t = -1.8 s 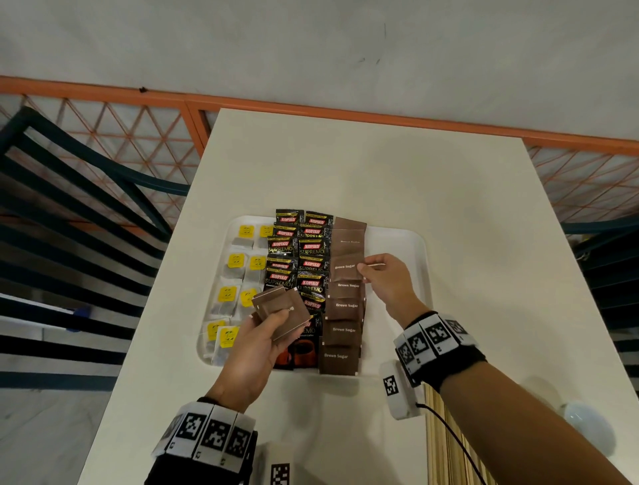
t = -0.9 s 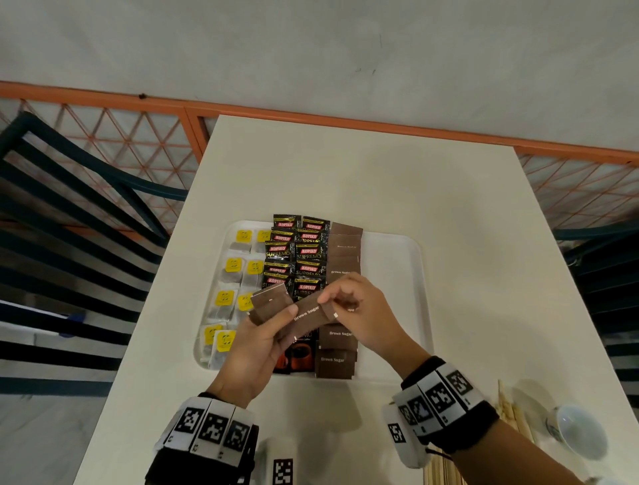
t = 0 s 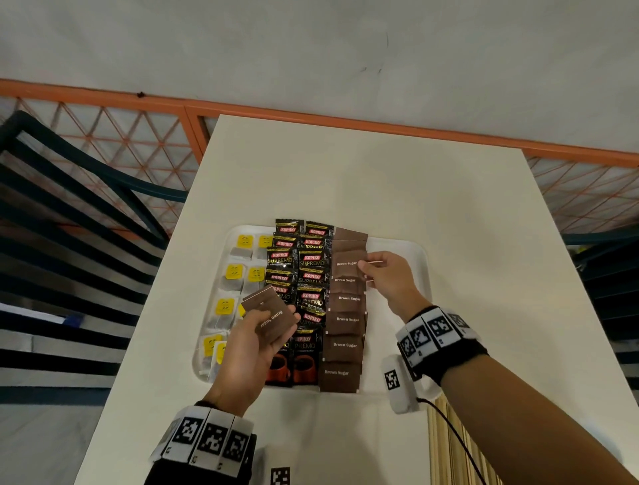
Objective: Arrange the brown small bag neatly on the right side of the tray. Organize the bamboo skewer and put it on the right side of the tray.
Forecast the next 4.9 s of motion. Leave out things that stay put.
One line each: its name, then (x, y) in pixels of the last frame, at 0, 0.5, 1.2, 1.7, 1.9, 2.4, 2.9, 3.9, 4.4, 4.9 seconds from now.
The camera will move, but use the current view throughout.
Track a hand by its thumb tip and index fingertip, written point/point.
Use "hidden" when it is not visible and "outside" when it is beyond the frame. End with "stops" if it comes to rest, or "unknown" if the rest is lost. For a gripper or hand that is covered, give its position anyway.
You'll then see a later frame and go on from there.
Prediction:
brown sugar packet: (274, 318) (294, 307) (312, 303) (341, 264) (350, 250) (345, 249) hidden hidden hidden hidden
brown sugar packet: hidden (268, 297) (268, 294) (268, 289) (273, 292) (301, 274) (348, 242) stops
bundle of bamboo skewers: (454, 450) (454, 450) (454, 450) (454, 450) (454, 450) (454, 450) (454, 450) (454, 450) outside outside
left hand: (269, 310)/(280, 294) (292, 304)/(290, 286) (292, 300)/(293, 292) (270, 288)/(281, 280) (280, 291)/(284, 287) (288, 273)/(302, 265) (295, 261)/(302, 256) (397, 440)/(401, 435) (468, 471)/(440, 424) (493, 463)/(500, 474)
right hand: (360, 262)/(363, 258) (335, 265)/(335, 265) (327, 288)/(317, 284) (352, 262)/(355, 249) (362, 246)/(367, 238) (350, 238)/(353, 240) (353, 246)/(361, 242) (481, 435)/(483, 427) (500, 482)/(552, 476) (469, 467)/(500, 453)

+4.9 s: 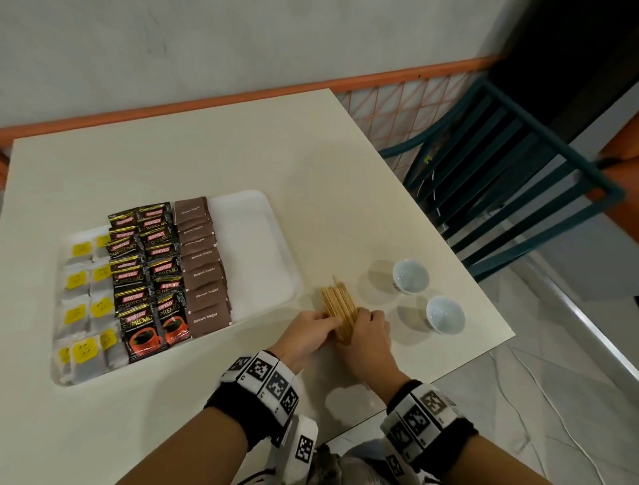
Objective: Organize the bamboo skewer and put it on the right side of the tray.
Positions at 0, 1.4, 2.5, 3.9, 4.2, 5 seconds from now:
bundle of bamboo skewers: (341, 312) (376, 296) (364, 278) (333, 258) (338, 265) hidden
left hand: (341, 318)/(349, 323) (347, 307)/(340, 300) (340, 279)/(348, 267) (359, 261)/(344, 219) (361, 267)/(349, 239) (370, 245)/(369, 223)
right hand: (335, 333)/(357, 313) (360, 299)/(368, 282) (345, 269)/(349, 266) (320, 254)/(323, 252) (323, 268)/(324, 267) (321, 263)/(319, 257)

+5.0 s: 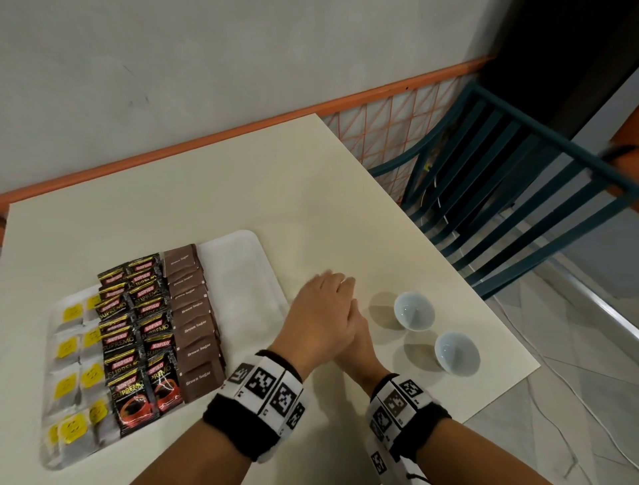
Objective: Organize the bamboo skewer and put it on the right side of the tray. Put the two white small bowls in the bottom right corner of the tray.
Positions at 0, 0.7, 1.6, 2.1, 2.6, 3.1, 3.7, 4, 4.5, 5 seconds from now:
bundle of bamboo skewers: hidden hidden (274, 329) (261, 296) (258, 297) (256, 297) (203, 222) stops
left hand: (361, 291)/(360, 263) (348, 302)/(352, 291) (233, 304)/(247, 314) (232, 273)/(240, 280) (230, 287)/(235, 290) (236, 297)/(234, 283) (235, 324)/(232, 316) (70, 450)/(51, 445) (44, 467)/(51, 449) (49, 403)/(51, 385)
right hand: (313, 310)/(312, 302) (308, 310)/(303, 308) (222, 333)/(225, 329) (238, 292)/(238, 294) (240, 290)/(248, 292) (252, 295)/(257, 274) (271, 303)/(273, 279) (294, 319)/(294, 308) (301, 332)/(298, 325) (280, 289)/(276, 284)

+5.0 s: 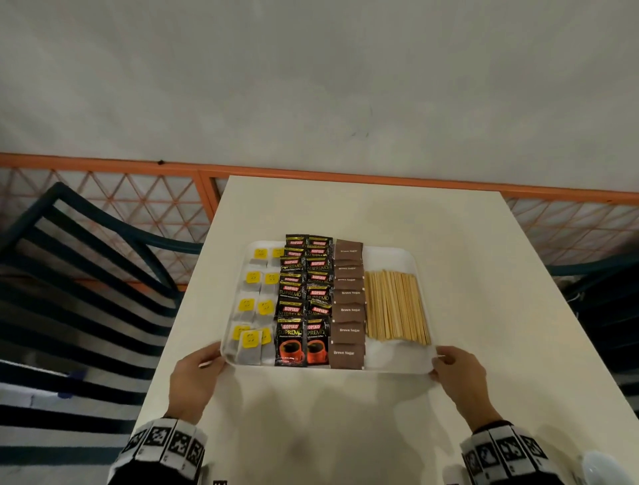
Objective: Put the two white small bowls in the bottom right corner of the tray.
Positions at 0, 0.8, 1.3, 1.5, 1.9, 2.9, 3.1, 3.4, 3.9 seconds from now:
small white bowl: (606, 470) (606, 470) (606, 470) (606, 470) (606, 470) (499, 369) (471, 326) (451, 288) (436, 274)
small white bowl: outside outside outside outside outside (633, 399) (537, 307) (456, 245) (423, 235)
left hand: (221, 359)/(227, 344) (228, 295)/(231, 287) (306, 352)/(319, 341) (386, 431)/(402, 434) outside/(532, 477) (524, 392)/(515, 343) (488, 343)/(484, 308) (465, 296)/(457, 266) (450, 281)/(436, 248)
right hand: (438, 362)/(431, 353) (412, 299)/(414, 291) (439, 368)/(435, 364) (509, 456)/(502, 450) outside (605, 419)/(609, 365) (519, 328)/(525, 288) (447, 263)/(452, 231) (417, 250)/(421, 218)

